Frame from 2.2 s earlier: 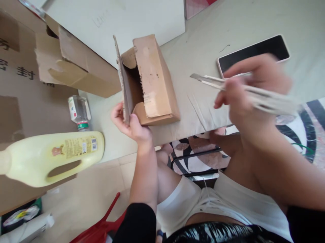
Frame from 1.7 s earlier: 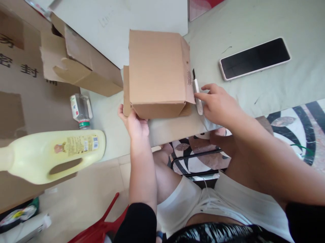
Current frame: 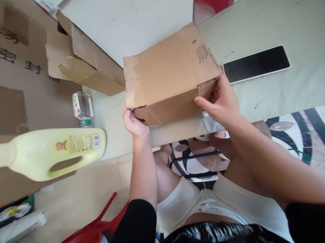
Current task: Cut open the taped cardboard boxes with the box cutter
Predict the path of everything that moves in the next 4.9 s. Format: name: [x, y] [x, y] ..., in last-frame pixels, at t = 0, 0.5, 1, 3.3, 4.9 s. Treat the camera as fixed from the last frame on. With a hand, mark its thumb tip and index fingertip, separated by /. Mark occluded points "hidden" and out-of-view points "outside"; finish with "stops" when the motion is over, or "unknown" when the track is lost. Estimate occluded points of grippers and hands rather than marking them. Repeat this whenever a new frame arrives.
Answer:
small brown cardboard box: [172, 78] [172, 97] [163, 90] hidden hidden
small brown cardboard box: [86, 61] [86, 61] [86, 61] [86, 61] [96, 94]
left hand: [125, 108]/[134, 104] [138, 102]/[140, 99] unknown
right hand: [196, 97]/[199, 83] [219, 84]/[222, 98] [205, 90]/[217, 102] unknown

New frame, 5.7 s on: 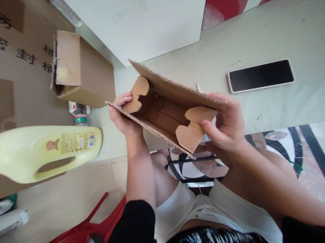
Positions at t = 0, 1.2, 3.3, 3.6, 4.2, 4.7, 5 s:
white box cutter: [200, 90] [200, 90] [200, 90] [200, 90] [200, 90] [203, 101] [204, 102]
small brown cardboard box: [165, 111] [168, 117] [185, 82] [175, 97] [172, 103] stops
left hand: [96, 106]/[131, 101] [131, 102]/[134, 94] unknown

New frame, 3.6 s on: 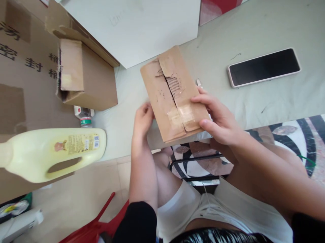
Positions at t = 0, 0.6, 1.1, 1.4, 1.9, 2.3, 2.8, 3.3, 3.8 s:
white box cutter: [199, 85] [199, 85] [204, 98] [204, 99] [204, 100] [205, 99] [225, 79] [238, 135] [210, 146]
left hand: [148, 101]/[148, 100] [151, 113]/[151, 97] [150, 113]/[152, 96] [150, 113]/[152, 96] [149, 113]/[152, 95] [150, 112]/[152, 96] [151, 110]/[152, 94] [153, 107]/[152, 92] [153, 106]/[153, 92]
right hand: [198, 126]/[189, 102] [202, 121]/[189, 109] [200, 115]/[198, 109] [201, 115]/[200, 110] [202, 113]/[201, 108] [208, 111]/[204, 106] [210, 104]/[213, 76] [225, 129]/[221, 128] [201, 138]/[201, 147]

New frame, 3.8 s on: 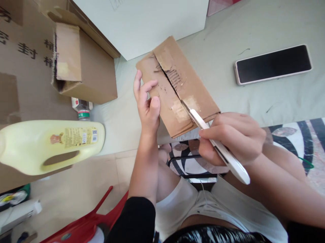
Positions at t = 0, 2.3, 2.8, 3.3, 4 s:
white box cutter: [216, 144] [217, 97] [208, 101] [208, 85] hidden
small brown cardboard box: [178, 88] hidden [156, 85] [153, 85] [164, 78]
right hand: [205, 135]/[206, 145] [212, 102]/[207, 93] [209, 107]/[198, 96] [192, 109]/[186, 95] [192, 105]/[195, 85]

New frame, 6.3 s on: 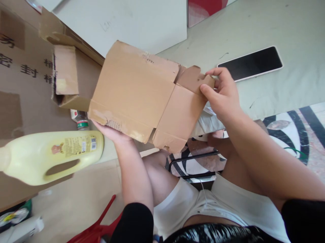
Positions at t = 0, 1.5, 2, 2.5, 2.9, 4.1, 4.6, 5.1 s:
small brown cardboard box: [150, 97] [180, 119] [180, 118] [180, 119] [174, 113] [236, 17] hidden hidden
left hand: [87, 114]/[101, 94] [146, 113]/[145, 109] [146, 113]/[145, 109] [147, 111]/[147, 108] [141, 109]/[140, 106] [100, 107]/[118, 98] [110, 103]/[127, 100] [108, 106]/[123, 106]
right hand: [201, 88]/[204, 78] [196, 87]/[200, 96] unknown

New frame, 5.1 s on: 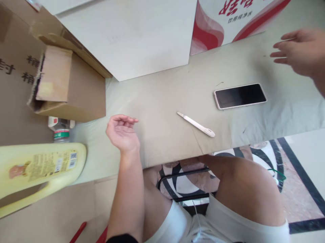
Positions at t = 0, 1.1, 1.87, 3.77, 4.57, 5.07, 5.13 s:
white box cutter: [197, 125] hidden hidden hidden [194, 123] [253, 110] [252, 120]
small brown cardboard box: [70, 85] [86, 94] [157, 130] [162, 111] [155, 111] [160, 109] [161, 109]
left hand: [106, 120]/[122, 120] [69, 149]/[55, 143] [115, 122]/[111, 113] unknown
right hand: [272, 47]/[272, 49] [105, 117]/[89, 95] [192, 146]/[186, 143] [190, 142]/[179, 129] [198, 129]/[196, 121] [236, 114]/[242, 108] [244, 118]/[245, 122]

